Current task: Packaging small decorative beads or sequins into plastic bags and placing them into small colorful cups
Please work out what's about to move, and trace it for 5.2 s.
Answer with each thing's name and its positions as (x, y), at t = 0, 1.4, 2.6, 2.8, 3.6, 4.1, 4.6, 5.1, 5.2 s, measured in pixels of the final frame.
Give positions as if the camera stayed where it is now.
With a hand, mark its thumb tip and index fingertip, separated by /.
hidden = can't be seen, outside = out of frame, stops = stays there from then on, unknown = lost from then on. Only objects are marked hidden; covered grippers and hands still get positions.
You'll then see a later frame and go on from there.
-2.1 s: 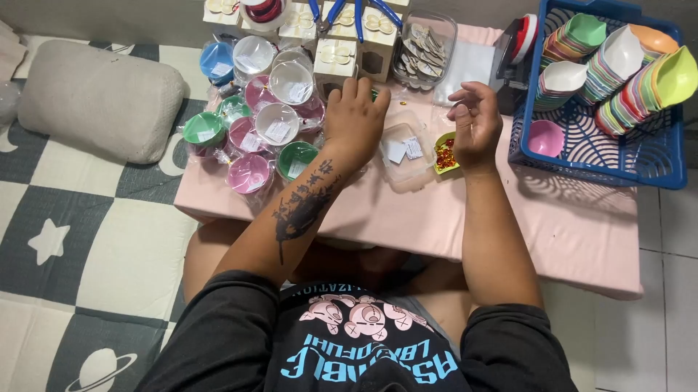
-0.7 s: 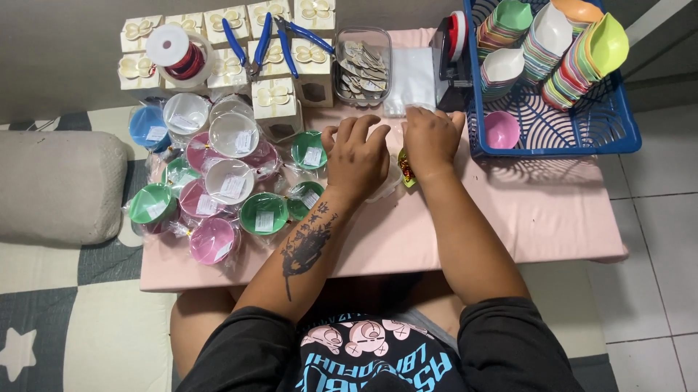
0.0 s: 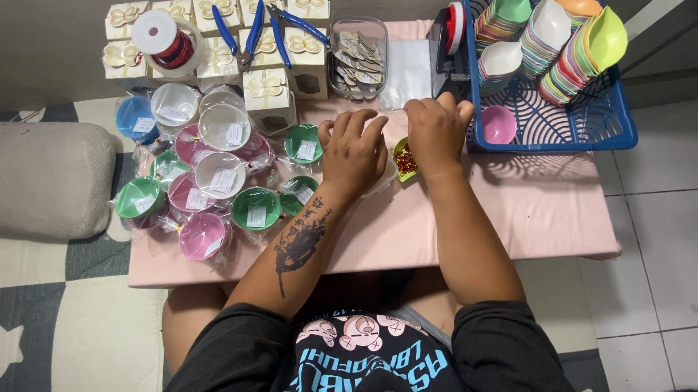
clear plastic bag: (408, 76) (355, 102) (360, 103) (349, 100) (343, 118) (340, 118) (344, 122) stops
left hand: (377, 137)/(383, 121) (368, 114)/(368, 126) (335, 104)/(360, 92) (335, 101)/(361, 102) (344, 111)/(336, 74) (337, 111)/(331, 80) (345, 112)/(341, 81) stops
right hand: (408, 110)/(410, 113) (396, 119)/(411, 81) (395, 119)/(387, 124) (364, 176)/(367, 119) (362, 166)/(352, 120) (480, 87)/(476, 83) (509, 126)/(509, 113) (523, 117)/(517, 111) (514, 127)/(509, 114)

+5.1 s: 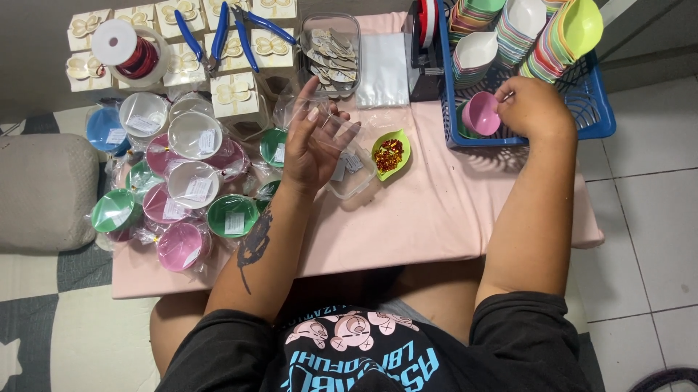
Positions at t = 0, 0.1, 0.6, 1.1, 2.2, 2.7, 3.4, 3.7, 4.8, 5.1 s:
small pink cup: (481, 113) (476, 117) (495, 105) (480, 110) (340, 129) (323, 117) (315, 114) (306, 121) (270, 109) (280, 107)
clear plastic bag: (317, 121) (319, 120) (319, 121) (317, 119) (298, 105) (308, 103) (324, 108) (319, 115) (283, 108) (293, 108)
small white paper label: hidden hidden hidden hidden hidden hidden hidden hidden (344, 168) (346, 129)
small green cup: (467, 130) (469, 126) (486, 107) (469, 123) stops
left hand: (316, 113)/(314, 80) (317, 113)/(314, 79) (319, 113)/(315, 79) (314, 114)/(312, 79) (315, 123)/(297, 79) (347, 124)/(303, 78) (328, 113)/(316, 79) (327, 127)/(312, 83) (258, 120)/(273, 84) (243, 117)/(301, 89)
right hand: (501, 107)/(496, 101) (493, 118)/(488, 105) (498, 106)/(485, 97) (498, 99)/(497, 98) (362, 112)/(368, 117) (352, 113)/(350, 104) (370, 106)/(370, 109) (359, 112)/(355, 123) (344, 162)/(339, 160) (348, 147)/(350, 134)

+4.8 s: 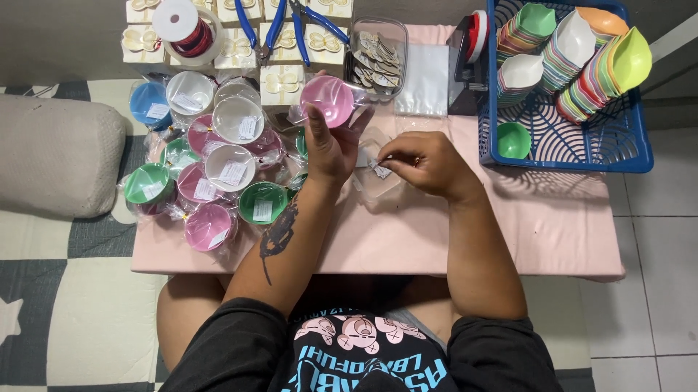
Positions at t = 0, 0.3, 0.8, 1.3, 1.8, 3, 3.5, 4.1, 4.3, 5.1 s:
small pink cup: (326, 101) (332, 101) (337, 102) (340, 101) (353, 105) (361, 109) (366, 108) (371, 108) (376, 108) (384, 127)
clear plastic bag: (330, 102) (338, 104) (344, 106) (345, 105) (355, 106) (361, 108) (363, 106) (368, 106) (376, 108) (391, 124)
small white paper label: (382, 169) (394, 130) (394, 117) (390, 119) (408, 111) (392, 114) (381, 110) (379, 116) (381, 117) (383, 136)
left hand: (308, 111)/(322, 78) (289, 107)/(348, 87) (296, 108)/(347, 84) (305, 101)/(343, 76) (337, 103)/(351, 78) (346, 115)/(350, 77) (352, 112)/(351, 84) (370, 107)/(365, 86) (362, 103)/(360, 83) (414, 153)/(391, 91)
right hand: (382, 163)/(379, 160) (394, 148)/(398, 136) (399, 126)/(400, 122) (401, 121)/(406, 110) (420, 111)/(425, 104) (406, 114)/(412, 113) (402, 119)/(398, 107) (416, 110)/(406, 102) (433, 105)/(419, 103) (427, 111)/(423, 122)

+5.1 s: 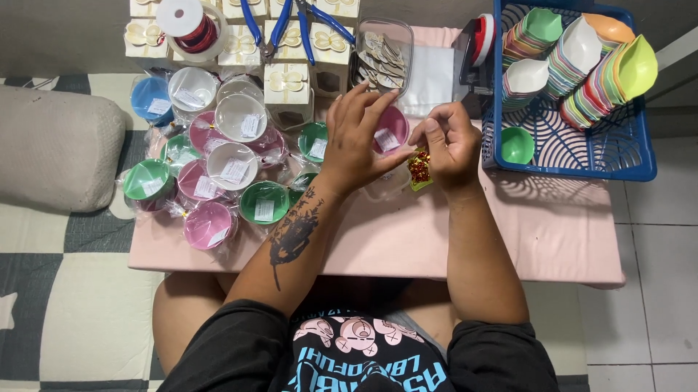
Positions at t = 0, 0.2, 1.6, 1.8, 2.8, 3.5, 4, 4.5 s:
small pink cup: (387, 130) (385, 134) (378, 136) (376, 136) (382, 143) (395, 132) (390, 126) (397, 132)
clear plastic bag: (395, 127) (396, 127) (391, 133) (392, 126) (385, 143) (398, 129) (396, 125) (400, 130)
left hand: (416, 156)/(395, 93) (409, 154)/(396, 105) (390, 144)/(384, 134) (385, 142)/(378, 135) (389, 146)/(378, 145) (391, 140)/(397, 108) (390, 122)/(395, 119) (411, 148)/(401, 121)
right hand: (432, 115)/(427, 126) (427, 116)/(422, 128) (402, 124)/(403, 126) (402, 139)/(411, 108) (389, 139)/(386, 132) (418, 115)/(416, 116) (415, 116)/(413, 118) (427, 110)/(423, 111)

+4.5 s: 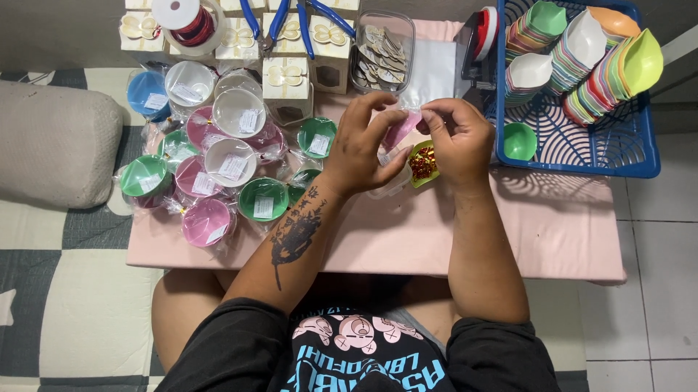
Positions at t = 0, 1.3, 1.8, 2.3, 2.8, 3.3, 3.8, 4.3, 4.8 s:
small pink cup: (399, 128) (398, 124) (393, 128) (386, 152) (385, 153) (387, 153) (384, 148) stops
clear plastic bag: (402, 126) (401, 123) (396, 128) (389, 150) (390, 148) (391, 148) (387, 143) stops
left hand: (414, 145)/(404, 117) (409, 135)/(404, 103) (399, 132)/(395, 136) (405, 146)/(396, 133) (404, 143)/(404, 134) (403, 134)/(403, 133) (397, 126)/(396, 125) stops
right hand: (430, 105)/(426, 107) (422, 109)/(421, 110) (421, 119)/(416, 121) (402, 132)/(402, 132) (414, 121)/(409, 117) (426, 116)/(424, 109) (432, 162)/(426, 155) (437, 156)/(433, 152) (434, 156)/(429, 152)

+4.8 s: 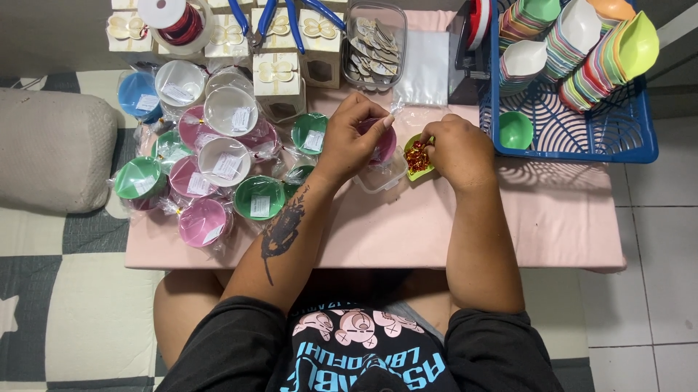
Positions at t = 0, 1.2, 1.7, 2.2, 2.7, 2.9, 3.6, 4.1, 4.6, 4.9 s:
gold twist tie: hidden (420, 134) (405, 112) (395, 114) (396, 118) (403, 123) (401, 130) (391, 121) stops
left hand: (390, 118)/(389, 119) (392, 121)/(392, 121) (398, 122)/(398, 120) (389, 116)/(389, 113) (391, 114)/(391, 105) (401, 126)/(400, 116) (397, 134)/(398, 125) (391, 119)/(385, 110) stops
right hand: (429, 147)/(424, 144) (424, 130)/(425, 128) (418, 111)/(416, 112) (400, 113)/(402, 114) (404, 118)/(406, 118) (409, 118)/(410, 124) (408, 130)/(409, 131) (395, 120)/(398, 108) (393, 117)/(399, 118) (399, 115)/(405, 118)

